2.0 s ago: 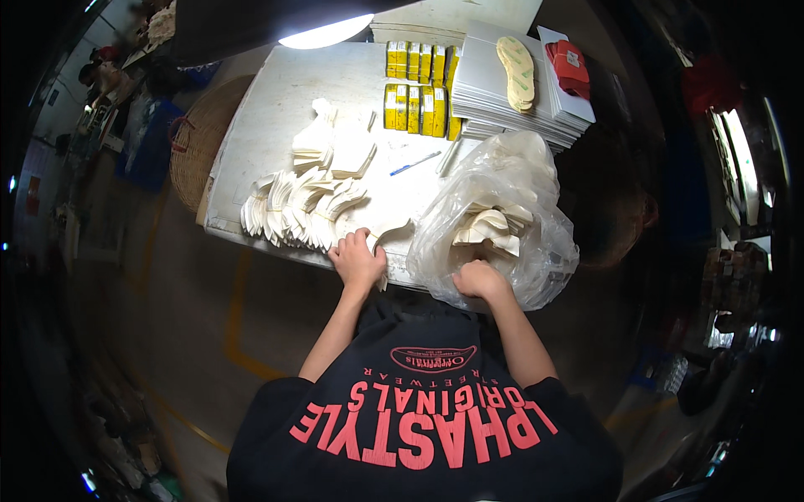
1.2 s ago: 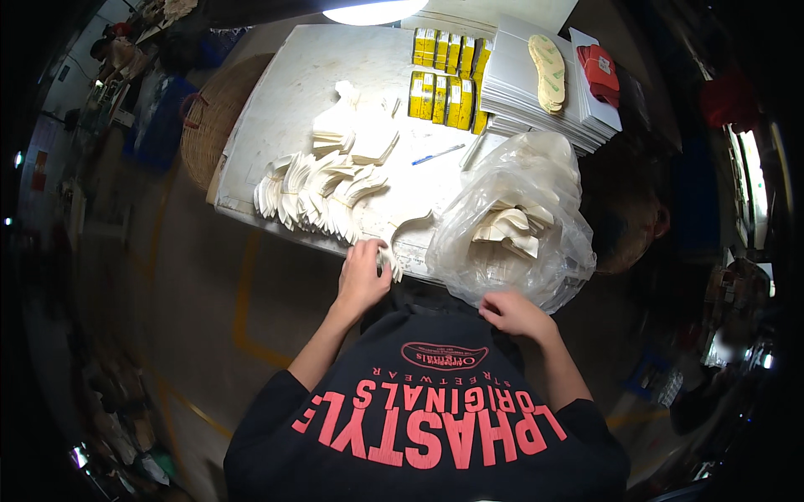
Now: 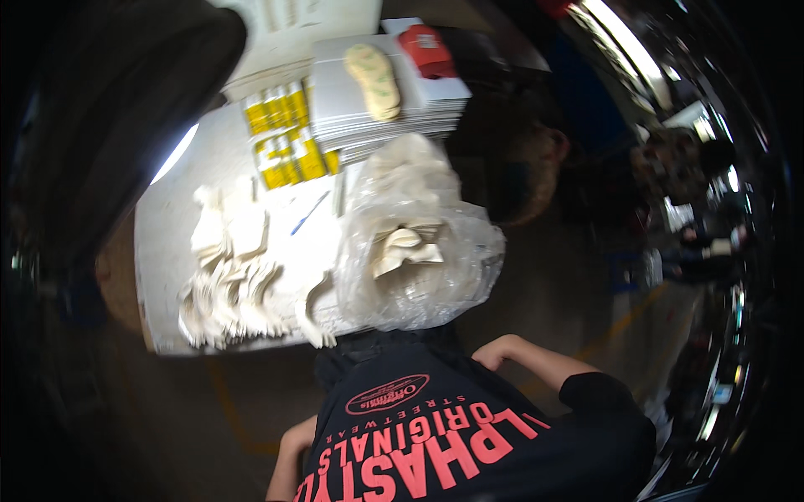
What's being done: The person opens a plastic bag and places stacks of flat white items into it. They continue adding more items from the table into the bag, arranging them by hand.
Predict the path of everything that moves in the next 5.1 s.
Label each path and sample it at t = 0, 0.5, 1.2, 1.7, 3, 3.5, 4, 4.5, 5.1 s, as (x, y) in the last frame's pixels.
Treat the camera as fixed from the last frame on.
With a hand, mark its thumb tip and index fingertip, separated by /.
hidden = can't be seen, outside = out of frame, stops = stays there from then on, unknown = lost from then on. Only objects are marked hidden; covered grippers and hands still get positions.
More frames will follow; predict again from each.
left hand: (345, 416)/(343, 401) (347, 355)/(341, 342) (344, 343)/(338, 329) (358, 343)/(352, 329) (351, 349)/(346, 336) (354, 351)/(349, 337) (286, 286)/(265, 281) (323, 306)/(315, 287) (273, 299)/(240, 297)
right hand: (479, 383)/(467, 382) (459, 398)/(450, 392) (466, 395)/(459, 396) (460, 382)/(458, 385) (424, 340)/(427, 338) (421, 336)/(421, 334) (389, 318)/(397, 323) (384, 314)/(395, 313) (367, 299)/(390, 305)

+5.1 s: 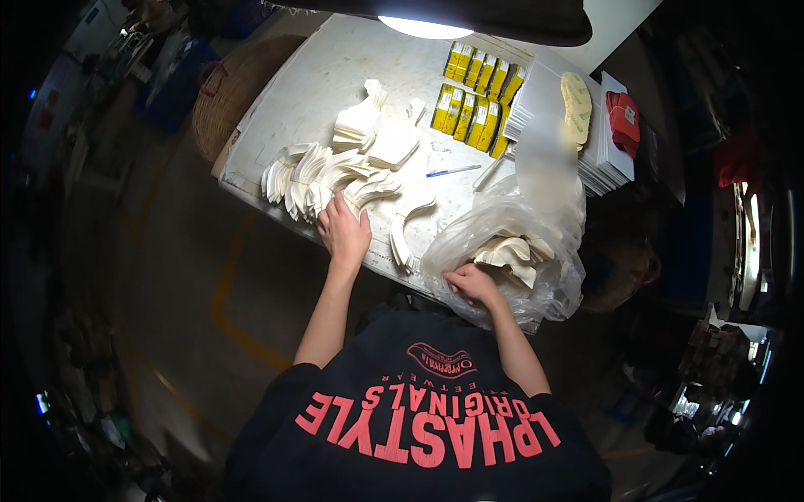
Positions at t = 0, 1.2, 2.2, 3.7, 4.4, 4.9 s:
thick stack of curved white pieces: (358, 195) (446, 245) (490, 266) (496, 273) (497, 274) (498, 265)
thin stack of curved white pieces: (402, 230) (402, 230) (402, 230) (400, 254) (392, 244) (530, 262)
left hand: (370, 214)/(343, 191) (437, 263)/(416, 225) (440, 302)/(453, 293) (392, 245)/(385, 234) (392, 247)/(380, 228) (447, 276)/(453, 248)
right hand: (442, 273)/(455, 292) (449, 280)/(449, 261) (478, 304)/(481, 278) (536, 257)/(536, 237) (515, 265)/(527, 249) (508, 281)/(511, 268)

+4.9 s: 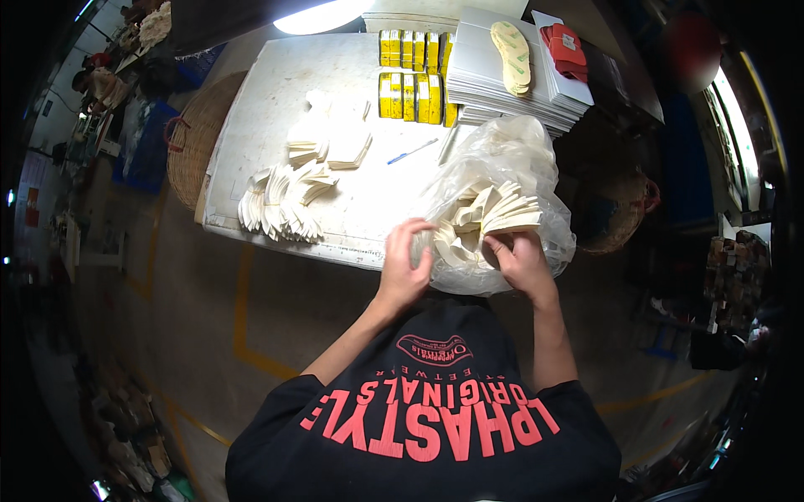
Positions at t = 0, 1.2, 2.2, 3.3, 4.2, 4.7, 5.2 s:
thin stack of curved white pieces: (505, 216) (475, 231) stops
large banded stack of curved white pieces: (294, 202) (319, 213) (332, 218) (332, 218) (386, 216) (388, 213) (391, 204)
banded stack of curved white pieces: (255, 203) (255, 203) (257, 190) (290, 198) (341, 226) stops
left hand: (428, 253)/(425, 224) (325, 225)/(305, 211) (260, 200)/(241, 197) (288, 190)/(269, 189) (330, 224)/(326, 212) (330, 228)/(333, 218) (340, 230)/(331, 219)
right hand: (490, 241)/(489, 228) (460, 254)/(458, 235) (457, 258)/(456, 234) (461, 259)/(460, 242) (381, 227)/(404, 196) (359, 239)/(387, 212) (368, 235)/(386, 210)

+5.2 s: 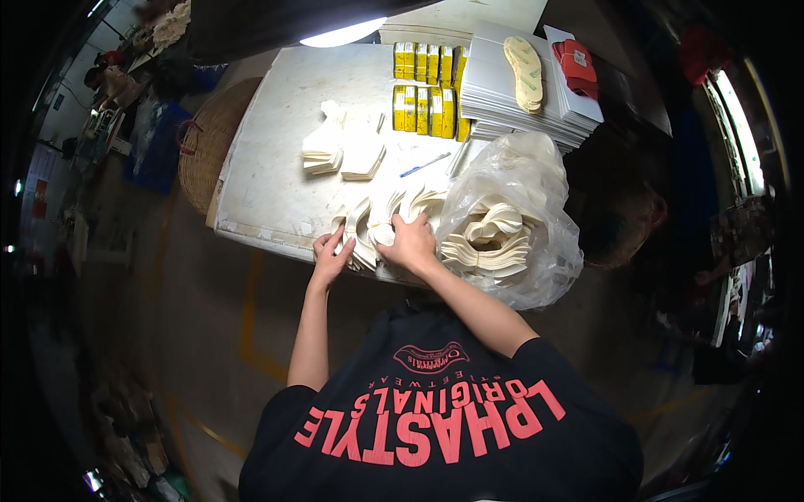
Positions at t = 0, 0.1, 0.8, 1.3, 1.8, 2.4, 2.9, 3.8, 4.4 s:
clear plastic bag: (509, 222) (509, 222) (509, 222) (498, 219) (526, 222) (522, 223) (522, 223) (513, 222) (510, 222)
large banded stack of curved white pieces: (402, 216) (402, 210) (513, 220) (484, 235) (523, 210) (518, 243) (518, 243) hidden hidden
banded stack of curved white pieces: (353, 233) (352, 231) (359, 230) (355, 233) (355, 233) (353, 227) (356, 221) (564, 223) (557, 225)
left hand: (351, 240)/(342, 229) (347, 239)/(340, 227) (370, 246)/(351, 220) (442, 255)/(436, 236) (477, 251)/(474, 218) (364, 242)/(325, 224) (350, 227)/(355, 207) (479, 294)/(503, 230) (475, 278)/(491, 257)
right hand: (379, 246)/(398, 222) (382, 237)/(400, 214) (522, 249)/(513, 211) (485, 288)/(493, 260) (477, 269)/(482, 259) (535, 250)/(535, 250) (554, 246)/(543, 249) (540, 240)/(544, 226) (540, 246)/(548, 229)

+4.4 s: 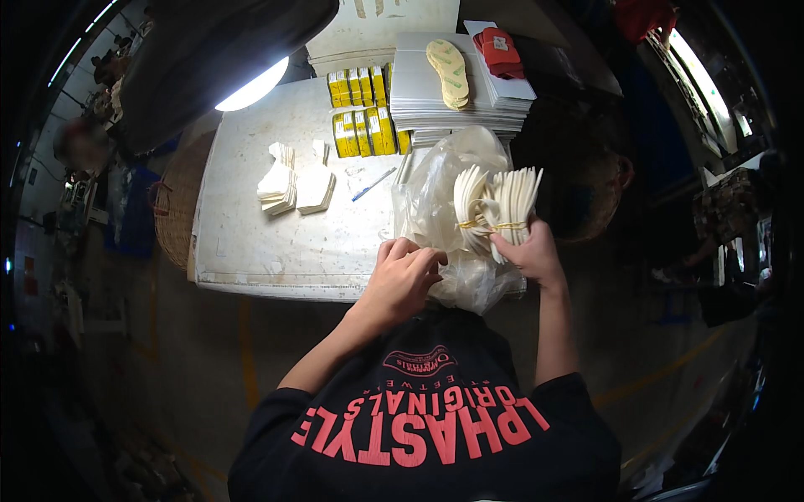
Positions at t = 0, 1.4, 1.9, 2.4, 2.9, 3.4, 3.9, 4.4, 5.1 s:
clear plastic bag: (455, 220) (470, 219) (467, 224) (496, 219) (487, 217) (478, 215) (415, 226) stops
banded stack of curved white pieces: (496, 211) (456, 235) (482, 241) (477, 232) (472, 225) (472, 225) (472, 225) hidden hidden
blue ballpoint pen: (373, 183) (373, 183) (373, 183) (373, 183) (377, 181) (377, 208) (332, 257) (236, 260) (238, 268)
left hand: (434, 281)/(443, 257) (389, 269)/(405, 254) (460, 278)/(474, 242) (446, 269)/(469, 235) (374, 192)/(371, 178) (372, 212)/(363, 210) (326, 261)/(321, 260) (235, 263)/(230, 261) (233, 272)/(233, 267)
right hand: (492, 235)/(498, 217) (456, 273)/(448, 245) (531, 243)/(533, 243) (613, 215)/(596, 203) (592, 231)/(574, 246) (536, 221)/(531, 219) (425, 166)/(444, 174) (199, 173)/(191, 155) outside

